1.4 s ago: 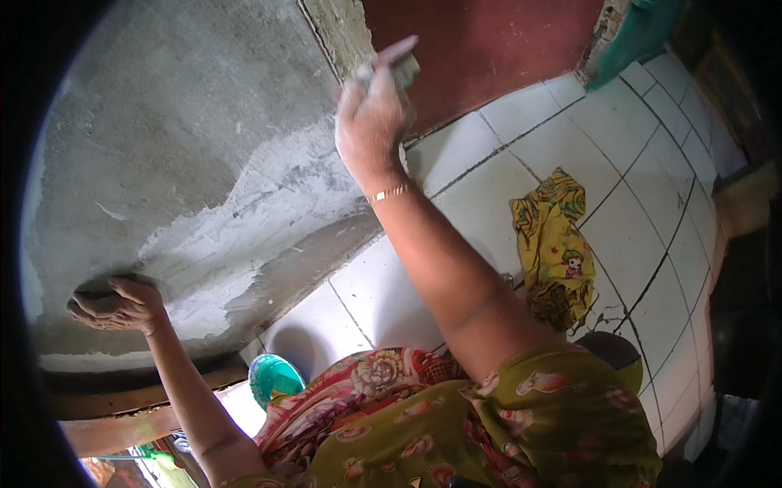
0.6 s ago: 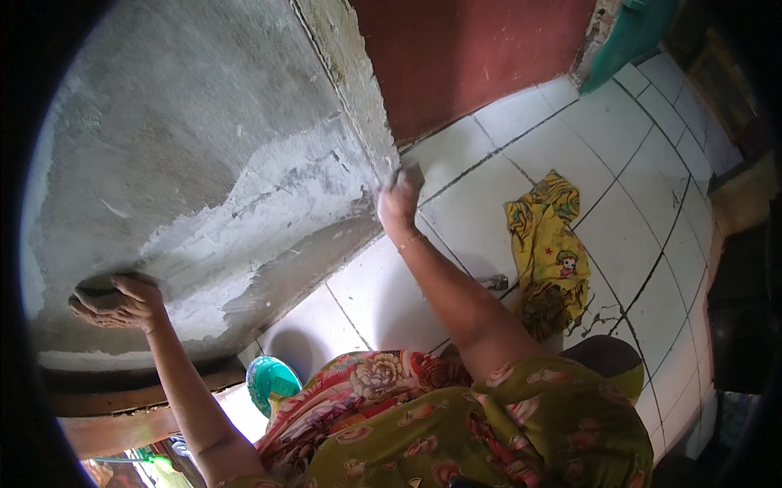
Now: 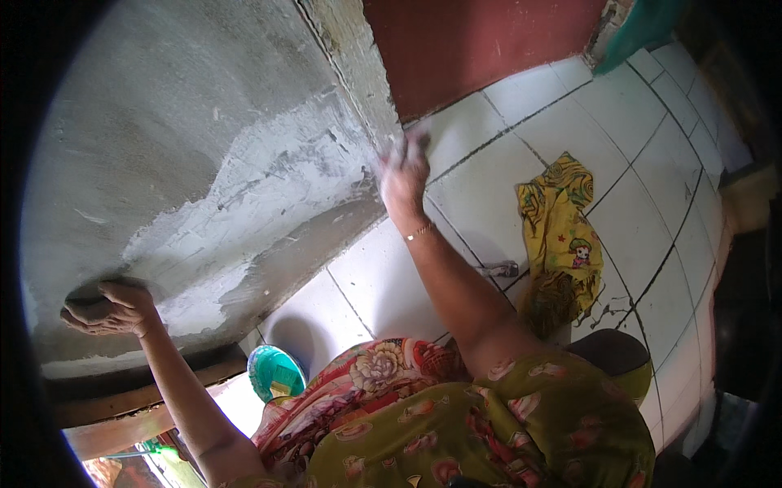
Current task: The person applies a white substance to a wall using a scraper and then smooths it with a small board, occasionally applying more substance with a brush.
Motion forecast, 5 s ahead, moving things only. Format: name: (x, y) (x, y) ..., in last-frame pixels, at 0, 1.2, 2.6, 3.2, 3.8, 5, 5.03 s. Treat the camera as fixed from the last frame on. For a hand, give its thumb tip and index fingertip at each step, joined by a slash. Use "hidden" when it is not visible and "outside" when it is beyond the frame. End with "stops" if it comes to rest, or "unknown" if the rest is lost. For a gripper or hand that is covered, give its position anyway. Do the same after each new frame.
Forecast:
folded sandpaper sheet: (413, 137) (263, 184) (303, 145) (335, 160) (363, 160) (371, 174) (365, 167)
right hand: (400, 142)/(394, 146) (253, 209)/(256, 199) (299, 111)/(313, 106) (333, 147)/(333, 126) (370, 140)/(377, 129) (387, 141)/(387, 149) (379, 130)/(380, 138)

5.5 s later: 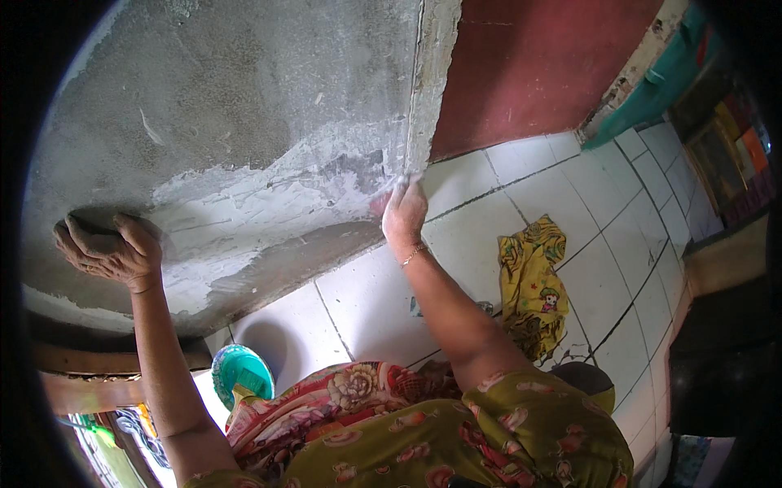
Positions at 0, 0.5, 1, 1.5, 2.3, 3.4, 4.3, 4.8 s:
folded sandpaper sheet: (382, 201) (384, 215) (382, 225) (380, 225) (403, 160) (379, 329) stops
metal putty scraper: (418, 306) (418, 306) (418, 306) (418, 306) (418, 306) (438, 305) (419, 228) (419, 217)
left hand: (123, 209)/(71, 209) (122, 207)/(69, 208) (123, 203)/(69, 208) (122, 208)/(70, 211) (124, 214)/(76, 215) (393, 221)/(407, 186) (326, 331)/(283, 342) (344, 363)/(309, 356)
right hand: (402, 175)/(405, 171) (397, 192)/(408, 184) (389, 209)/(396, 200) (385, 205)/(391, 194) (413, 157)/(415, 156) (436, 295)/(439, 290) (404, 241)/(414, 242) (408, 225)/(405, 242)

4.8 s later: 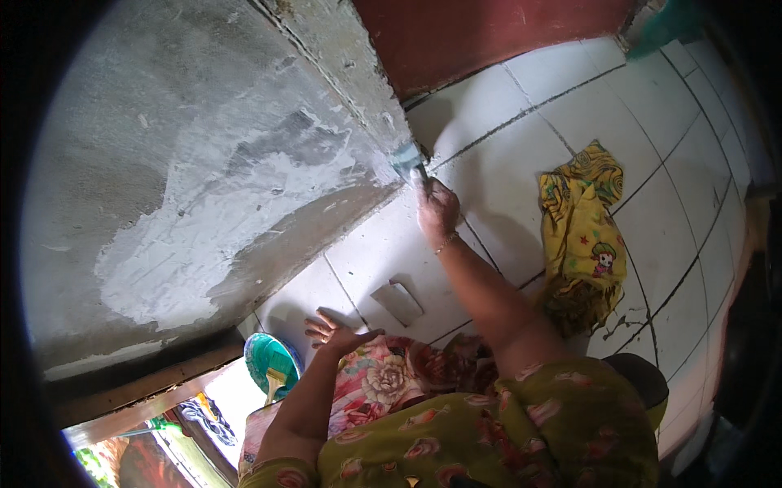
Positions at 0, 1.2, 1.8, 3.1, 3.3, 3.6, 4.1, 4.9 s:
metal putty scraper: (414, 170) (421, 176) (420, 172) (412, 157) (454, 206) (439, 227) (416, 132) (391, 129)
left hand: (374, 333)/(342, 327) (378, 335)/(342, 320) (380, 335)/(337, 313) (380, 332)/(315, 307) stops
right hand: (412, 176)/(416, 194) (421, 185)/(433, 192) (418, 183)/(433, 193) (480, 158)/(467, 150) (498, 195)/(482, 187) (466, 177)/(463, 166) (498, 9)/(486, 59) (473, 11)/(466, 44)

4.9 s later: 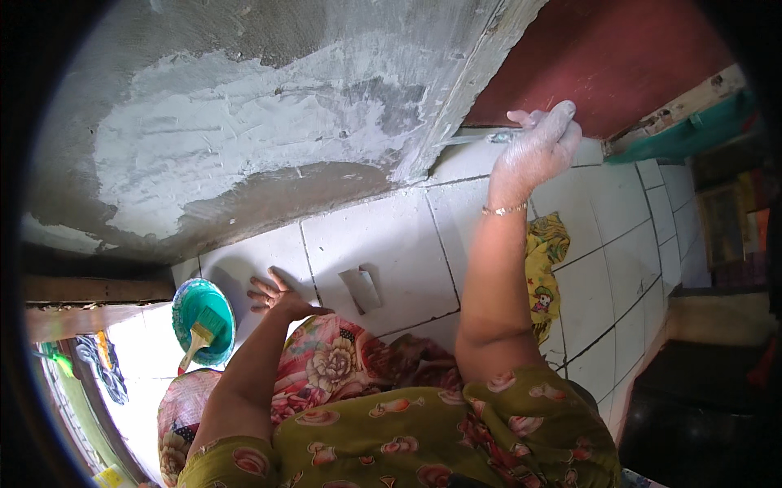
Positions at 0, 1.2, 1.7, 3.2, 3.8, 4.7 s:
metal putty scraper: (489, 138) (564, 40) (451, 185) (440, 183) (440, 172) (451, 159)
right hand: (565, 103)/(544, 115) (602, 9)/(620, 20) (445, 163)/(457, 162) (440, 173)/(445, 173) (437, 168)/(444, 168) (467, 141)/(476, 144)

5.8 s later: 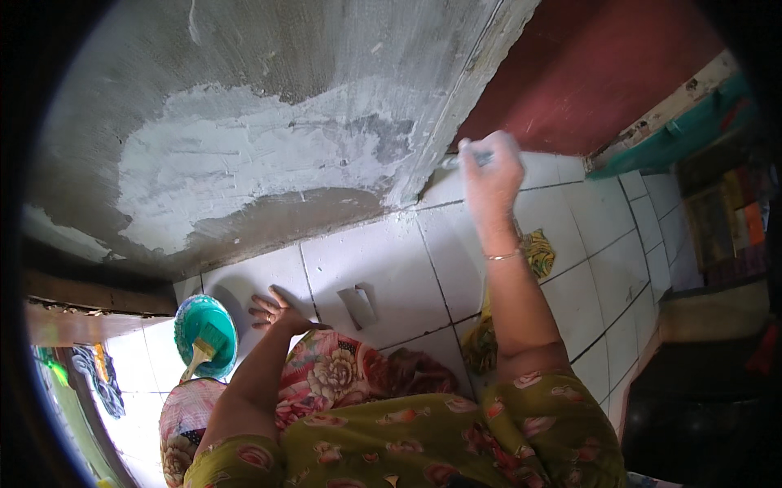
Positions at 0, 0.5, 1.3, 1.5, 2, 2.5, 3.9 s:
metal putty scraper: (455, 162) (457, 163) (395, 171) (381, 171) (328, 198) (327, 208) (208, 226)
left hand: (327, 328)/(268, 288) (328, 330)/(267, 290) (329, 328)/(267, 289) (329, 326)/(267, 287) (328, 327)/(270, 287) (247, 284)/(229, 238) (242, 321)/(224, 318)
right hand: (477, 147)/(488, 154) (459, 155)/(471, 160) (410, 164)/(425, 170) (403, 156)/(418, 165) (355, 183)/(358, 186) (396, 210)/(373, 213) (232, 238)/(239, 233)

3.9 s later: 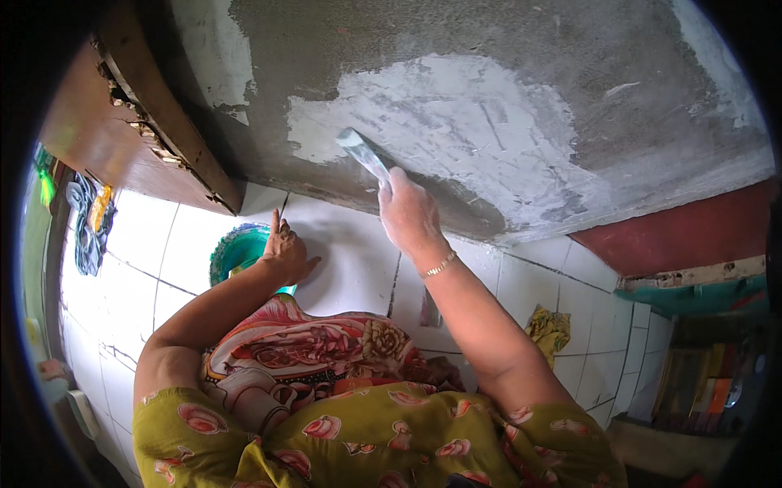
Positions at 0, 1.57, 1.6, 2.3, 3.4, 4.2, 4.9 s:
metal putty scraper: (370, 161) (330, 168) (329, 167) (341, 191) (347, 169) (307, 132) (356, 153)
left hand: (317, 262)/(292, 247) (300, 189)/(292, 186) (298, 188)/(290, 184) (297, 188)/(283, 180) (340, 184)/(308, 152) (318, 162)/(284, 133) (342, 177)/(316, 129)
right hand: (390, 189)/(398, 190) (345, 188)/(351, 190) (345, 189)/(351, 192) (348, 208)/(353, 212) (348, 189)/(351, 184) (320, 158)/(326, 169) (360, 177)/(367, 189)

